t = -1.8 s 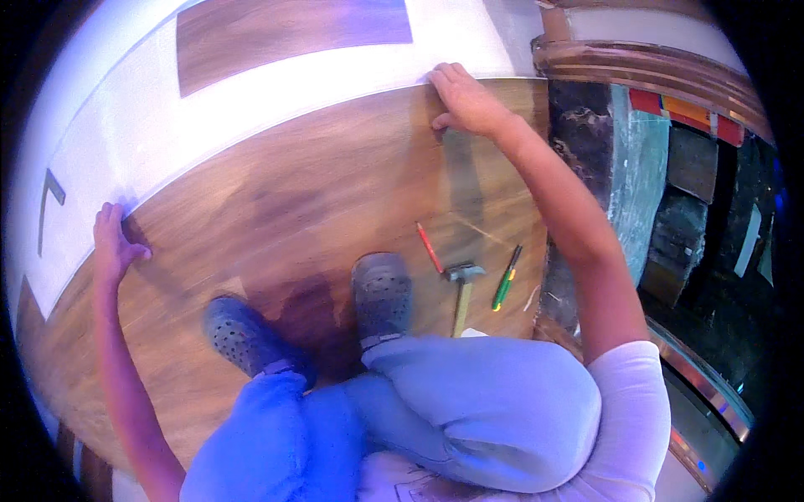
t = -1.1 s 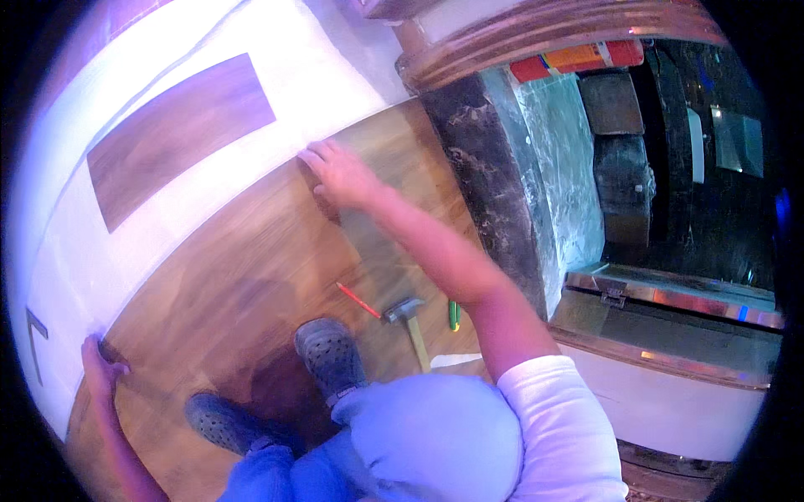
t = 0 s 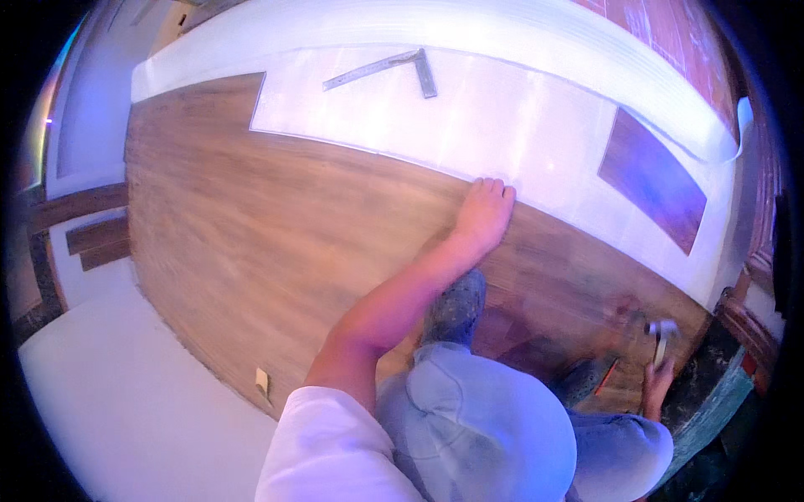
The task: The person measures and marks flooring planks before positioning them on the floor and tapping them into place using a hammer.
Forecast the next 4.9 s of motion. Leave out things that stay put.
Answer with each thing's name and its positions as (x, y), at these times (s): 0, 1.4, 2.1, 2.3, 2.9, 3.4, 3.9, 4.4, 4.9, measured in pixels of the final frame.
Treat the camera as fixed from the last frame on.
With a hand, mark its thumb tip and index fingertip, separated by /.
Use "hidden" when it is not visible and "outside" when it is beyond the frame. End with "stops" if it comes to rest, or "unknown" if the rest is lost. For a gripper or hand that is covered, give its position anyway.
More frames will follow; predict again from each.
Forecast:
claw hammer with yellowish handle: (660, 354) (510, 128) (519, 134) stops
long wood-grain flooring plank: (528, 241) (518, 236) (499, 219) stops
left hand: (503, 217)/(509, 195) (513, 204)/(514, 191) (389, 169)/(376, 141) (386, 168)/(374, 143) (382, 169)/(371, 143) (386, 168)/(375, 142) (385, 166)/(378, 141) (384, 160)/(378, 138) (383, 156)/(378, 141)
right hand: (648, 369)/(657, 365) (541, 146)/(543, 132) (643, 268)/(654, 267) (641, 267)/(653, 274) (649, 268)/(660, 279) (656, 274)/(668, 287) (651, 270)/(662, 283) (648, 267)/(658, 280) (645, 264)/(654, 275)

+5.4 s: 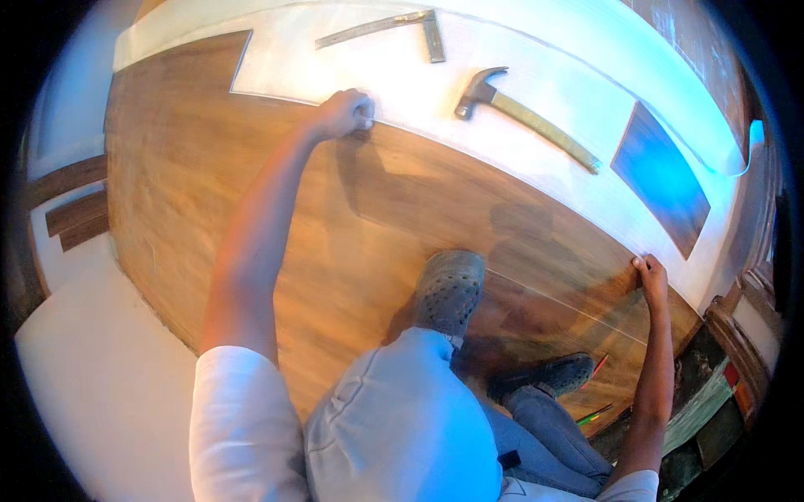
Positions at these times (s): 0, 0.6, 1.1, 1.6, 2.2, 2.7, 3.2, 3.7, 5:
claw hammer with yellowish handle: (524, 115) (524, 115) (524, 115) (524, 115) (524, 115) (517, 109) (504, 114) (493, 117) (538, 176)
long wood-grain flooring plank: (487, 205) (485, 206) (483, 206) (482, 204) (484, 211) (475, 205) (471, 201) (469, 201) (475, 197)
left hand: (367, 124)/(363, 115) (356, 121)/(372, 114) (357, 126)/(373, 118) (359, 129)/(369, 120) (364, 141)/(376, 115) (368, 156)/(389, 118) (371, 154)/(391, 119) (375, 156)/(390, 119) (371, 161)/(384, 112)
right hand: (636, 257)/(642, 269) (636, 259)/(641, 270) (641, 261)/(646, 276) (637, 260)/(641, 272) (632, 231)/(635, 238) (529, 126)/(538, 104) (514, 129)/(518, 119) (507, 130)/(506, 116) (533, 199)/(551, 185)

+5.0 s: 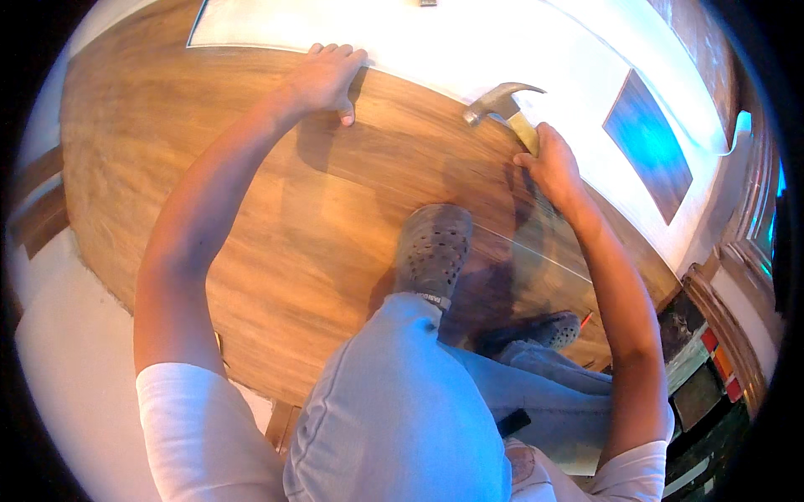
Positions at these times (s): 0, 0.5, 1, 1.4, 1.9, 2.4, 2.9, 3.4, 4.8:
claw hammer with yellowish handle: (525, 133) (520, 134) (527, 119) (508, 82) (495, 62) (609, 163) (639, 219) (628, 219) (575, 105)
long wood-grain flooring plank: (457, 153) (448, 153) (455, 155) (455, 156) (450, 157) (478, 172) (492, 175) (486, 173) (473, 168)
left hand: (343, 117)/(358, 65) (338, 118)/(355, 64) (337, 116)/(356, 60) (344, 119)/(359, 69) (341, 120)/(357, 69) (325, 118)/(347, 65) (319, 113)/(341, 62) (316, 111)/(340, 58) (324, 113)/(343, 60)
right hand: (519, 157)/(538, 143) (516, 156)/(534, 140) (523, 138)/(541, 128) (521, 95)/(525, 77) (505, 81)/(507, 61) (601, 173)/(614, 174) (627, 225)/(639, 231) (617, 228)/(630, 226) (583, 128)/(588, 117)

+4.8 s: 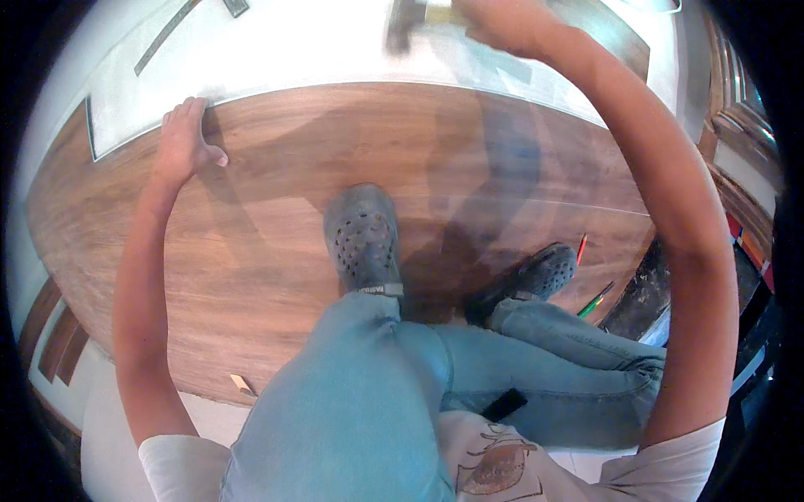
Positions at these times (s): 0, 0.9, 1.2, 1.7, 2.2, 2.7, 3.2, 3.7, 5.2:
claw hammer with yellowish handle: (450, 14) (487, 26) (487, 26) (487, 26) (487, 26) (487, 26) (487, 26) (473, 20) (321, 40)
long wood-grain flooring plank: (383, 133) (375, 133) (369, 135) (370, 135) (371, 132) (365, 134) (353, 138) (350, 136) (320, 140)
left hand: (214, 158)/(206, 103) (213, 156)/(207, 100) (215, 157)/(207, 105) (215, 151)/(208, 98) (213, 157)/(208, 104) (216, 152)/(211, 99) (222, 140)/(213, 106) (227, 109)/(222, 92) (226, 139)/(225, 104)
right hand: (476, 34)/(478, 20) (538, 80)/(552, 73) (562, 125)/(583, 128) (564, 122)/(585, 126) (560, 124)/(580, 122) (559, 123)/(580, 121) (529, 115)/(544, 108) (495, 35)/(494, 15) (357, 35)/(350, 19)

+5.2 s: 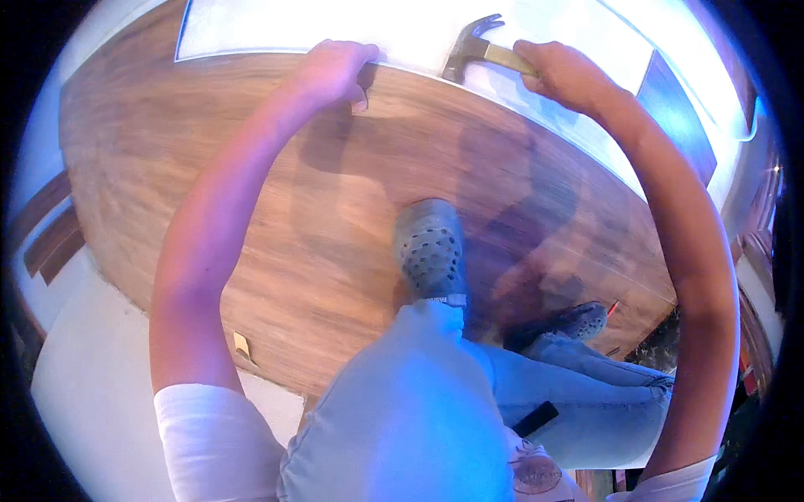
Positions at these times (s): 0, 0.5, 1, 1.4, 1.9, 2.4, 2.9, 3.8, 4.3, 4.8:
claw hammer with yellowish handle: (511, 59) (547, 80) (592, 104) (617, 119) stops
long wood-grain flooring plank: (450, 141) (456, 144) (481, 157) (486, 159) (515, 166) (509, 163) (488, 147) stops
left hand: (355, 97)/(368, 61) (353, 95)/(370, 55) (337, 71)/(345, 50) (331, 67)/(333, 52) (308, 62)/(300, 57) (304, 43)/(306, 38) (350, 102)/(339, 65) (389, 196)/(375, 150) (363, 130)/(327, 91) (385, 175)/(371, 130)
right hand: (531, 68)/(528, 50) (556, 95)/(551, 74) (593, 116)/(591, 97) (662, 187)/(666, 182) (661, 237)/(672, 229) (654, 241)/(669, 227) (622, 240)/(625, 210) (541, 208)/(523, 180) (599, 207)/(587, 176) (630, 264)/(633, 257)

